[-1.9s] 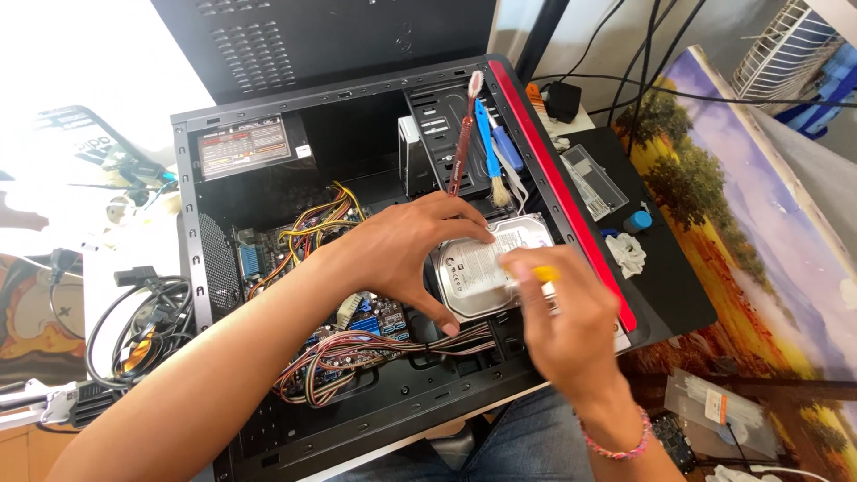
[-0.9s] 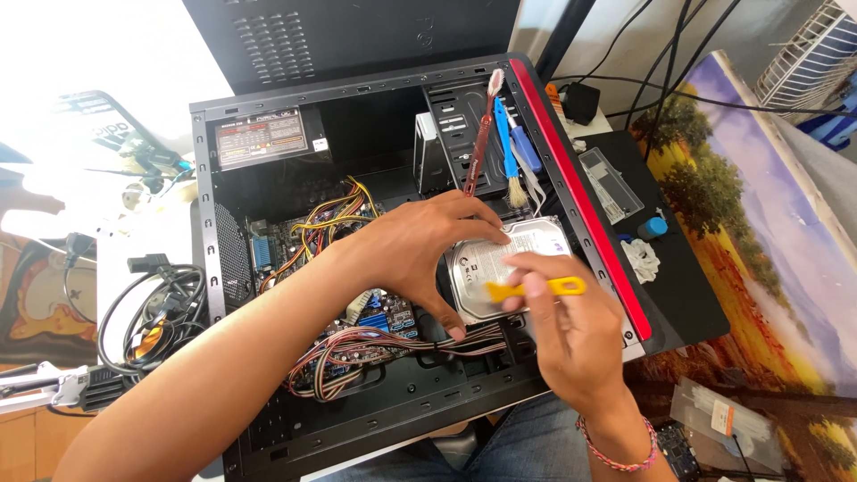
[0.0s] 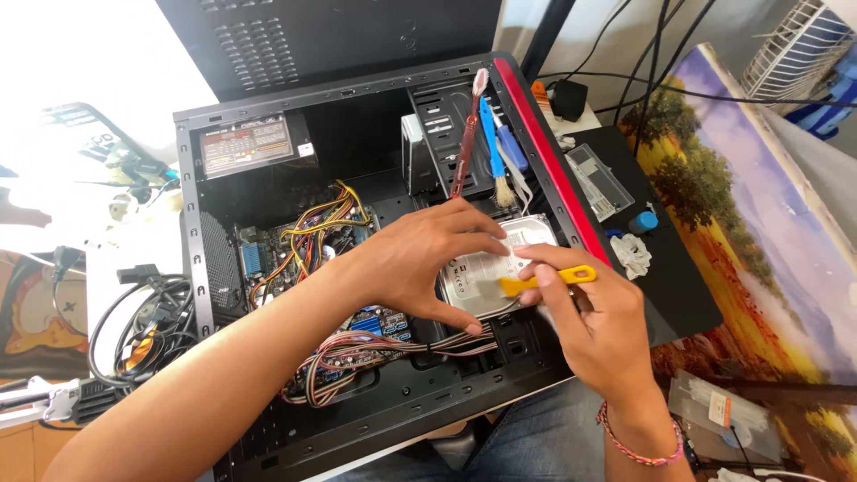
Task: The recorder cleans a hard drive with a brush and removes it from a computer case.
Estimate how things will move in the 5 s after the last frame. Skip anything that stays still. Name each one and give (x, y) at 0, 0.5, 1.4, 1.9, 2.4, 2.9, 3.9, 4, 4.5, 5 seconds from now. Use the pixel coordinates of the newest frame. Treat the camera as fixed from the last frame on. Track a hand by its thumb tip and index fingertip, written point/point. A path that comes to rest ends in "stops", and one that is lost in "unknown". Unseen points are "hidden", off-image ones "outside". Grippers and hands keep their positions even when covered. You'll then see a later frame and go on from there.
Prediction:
small yellow-handled brush: (541, 281) (592, 273) (612, 276) (601, 280) (574, 292) (519, 303) (499, 315) (497, 316) (505, 311) (518, 300)
left hand: (476, 338)/(499, 253) (478, 339)/(500, 258) (484, 337)/(508, 263) (484, 338)/(506, 262) (462, 346)/(505, 259) (451, 349)/(502, 260) stops
right hand: (541, 271)/(525, 253) (594, 262)/(573, 246) (607, 257)/(591, 246) (594, 265)/(582, 245) (570, 277)/(557, 260) (500, 294)/(480, 270) (491, 307)/(474, 291) (488, 309)/(471, 293) (498, 301)/(481, 279) (518, 282)/(503, 264)

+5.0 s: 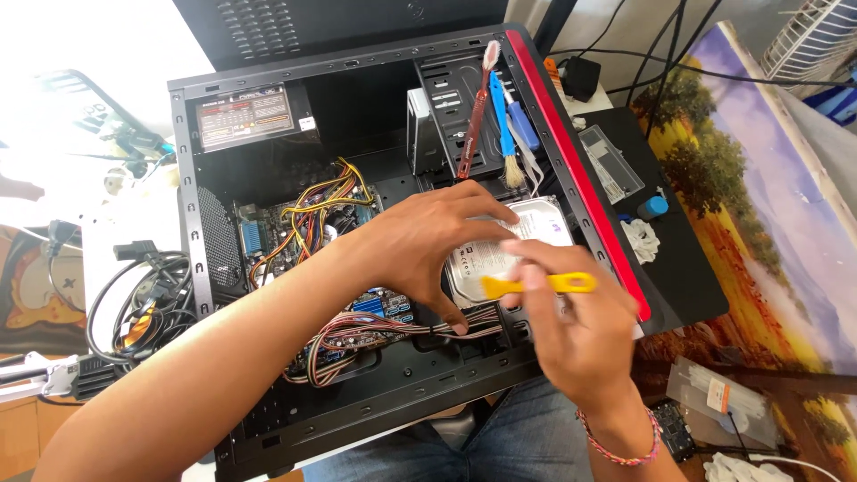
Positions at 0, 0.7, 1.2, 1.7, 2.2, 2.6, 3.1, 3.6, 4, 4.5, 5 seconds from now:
small yellow-handled brush: (530, 284) (544, 286) (546, 291) (519, 301) (555, 300) (598, 292) (606, 284) (644, 262) (607, 277) (623, 272) (634, 277)
left hand: (456, 331)/(509, 241) (458, 329)/(512, 244) (456, 331)/(511, 242) (452, 330)/(509, 241) (472, 334)/(528, 231) (480, 332)/(531, 234) (480, 332)/(530, 232) (485, 329)/(527, 244) stops
right hand: (531, 265)/(515, 246) (542, 269)/(525, 252) (538, 272)/(522, 257) (511, 292)/(498, 281) (556, 291)/(542, 277) (603, 275)/(587, 259) (612, 265)/(598, 244) (657, 243)/(639, 231) (608, 264)/(596, 247) (624, 258)/(610, 240) (629, 264)/(617, 246)

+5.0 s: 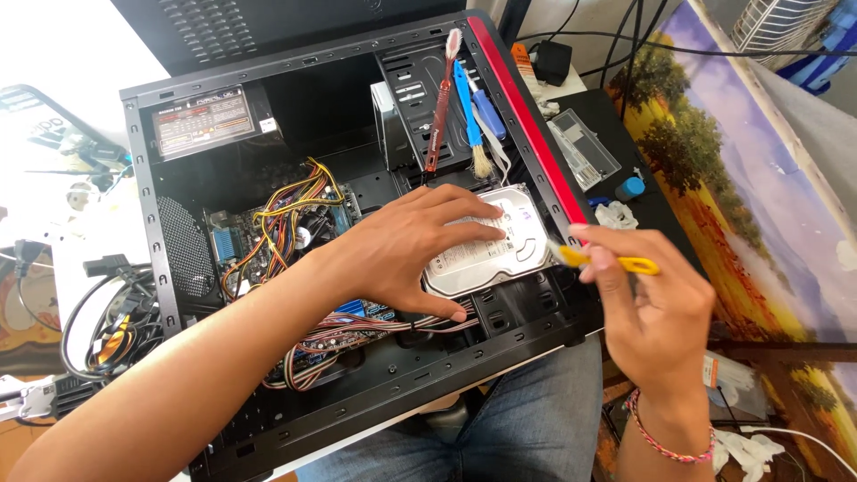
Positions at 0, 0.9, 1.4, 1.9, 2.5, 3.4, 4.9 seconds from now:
small yellow-handled brush: (603, 260) (569, 280) (482, 327) (529, 303) (595, 279) (585, 267) (467, 131)
left hand: (461, 322)/(498, 232) (447, 322)/(499, 232) (429, 308)/(484, 224) (423, 327)/(484, 226) (448, 329)/(485, 229) (468, 326)/(488, 256) (472, 301)/(458, 209)
right hand: (596, 247)/(584, 229) (562, 263)/(545, 254) (459, 322)/(442, 303) (510, 296)/(492, 279) (598, 261)/(582, 244) (598, 252)/(587, 234) (445, 175)/(439, 139)

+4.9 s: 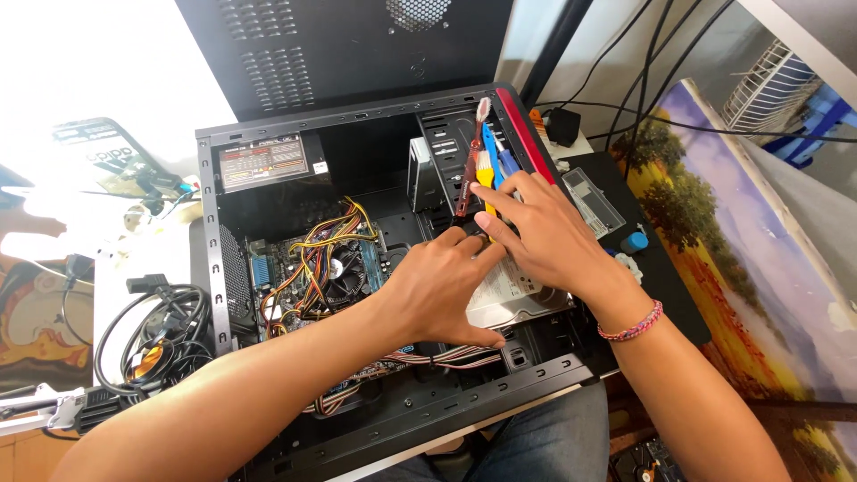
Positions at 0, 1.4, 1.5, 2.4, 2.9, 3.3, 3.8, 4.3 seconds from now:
silver hard drive with green circuit board: (506, 281) (621, 337) (651, 353) outside outside outside outside outside
left hand: (496, 340)/(487, 254) (608, 395)/(628, 293) (641, 403)/(671, 305) outside outside outside outside outside
right hand: (479, 223)/(474, 191) (632, 401)/(622, 279) (658, 416)/(666, 288) outside outside outside outside outside

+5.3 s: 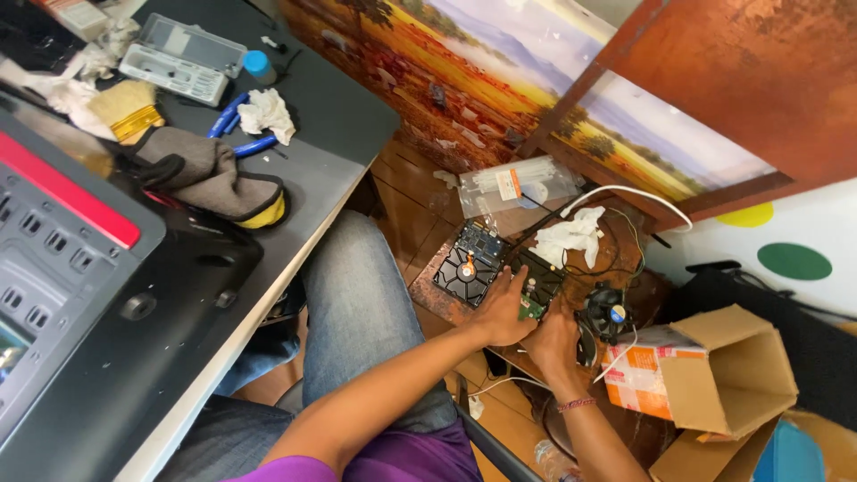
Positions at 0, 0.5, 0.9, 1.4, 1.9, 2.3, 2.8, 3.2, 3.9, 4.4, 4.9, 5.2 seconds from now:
silver hard drive with green circuit board: (532, 287) (503, 320) (503, 320) hidden hidden hidden hidden hidden hidden hidden hidden hidden
left hand: (533, 324)/(520, 265) (462, 370)/(475, 345) outside/(317, 480) outside outside outside outside outside outside outside outside outside
right hand: (524, 325)/(550, 294) (480, 327)/(489, 288) (334, 461)/(313, 438) (320, 401)/(313, 393) (290, 361)/(280, 346) (266, 366)/(261, 351) (252, 344)/(246, 334) (231, 355)/(232, 344) (233, 347)/(235, 332) (243, 339)/(228, 328) (244, 343)/(226, 329) (245, 341)/(235, 325)

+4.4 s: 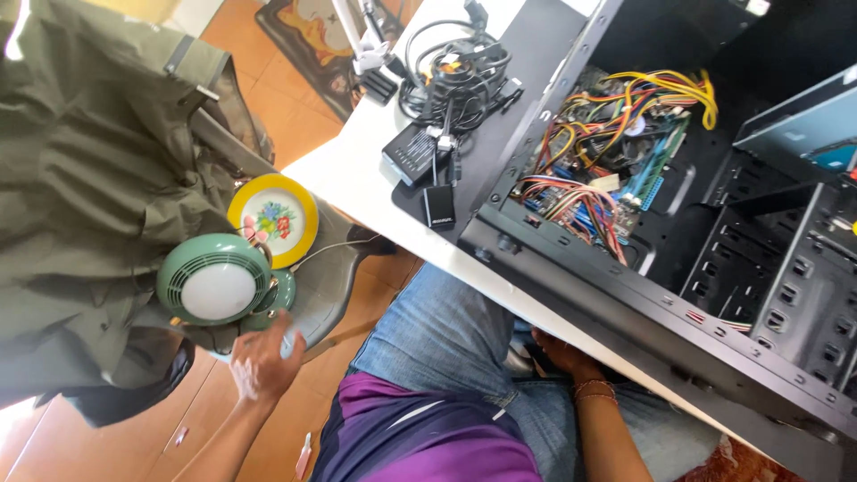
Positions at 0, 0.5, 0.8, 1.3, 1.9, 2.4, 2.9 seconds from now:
left hand: (298, 335)/(284, 313) (256, 291)/(208, 235) (260, 283)/(211, 241) (267, 289)/(225, 241) (288, 316)/(277, 286) (301, 317)/(296, 289) (421, 275)/(434, 254)
right hand: (532, 332)/(540, 314) (529, 332)/(540, 313) (529, 331)/(540, 318) (531, 331)/(540, 325) (533, 329)/(543, 311) (544, 331)/(556, 315) (522, 357)/(515, 337)

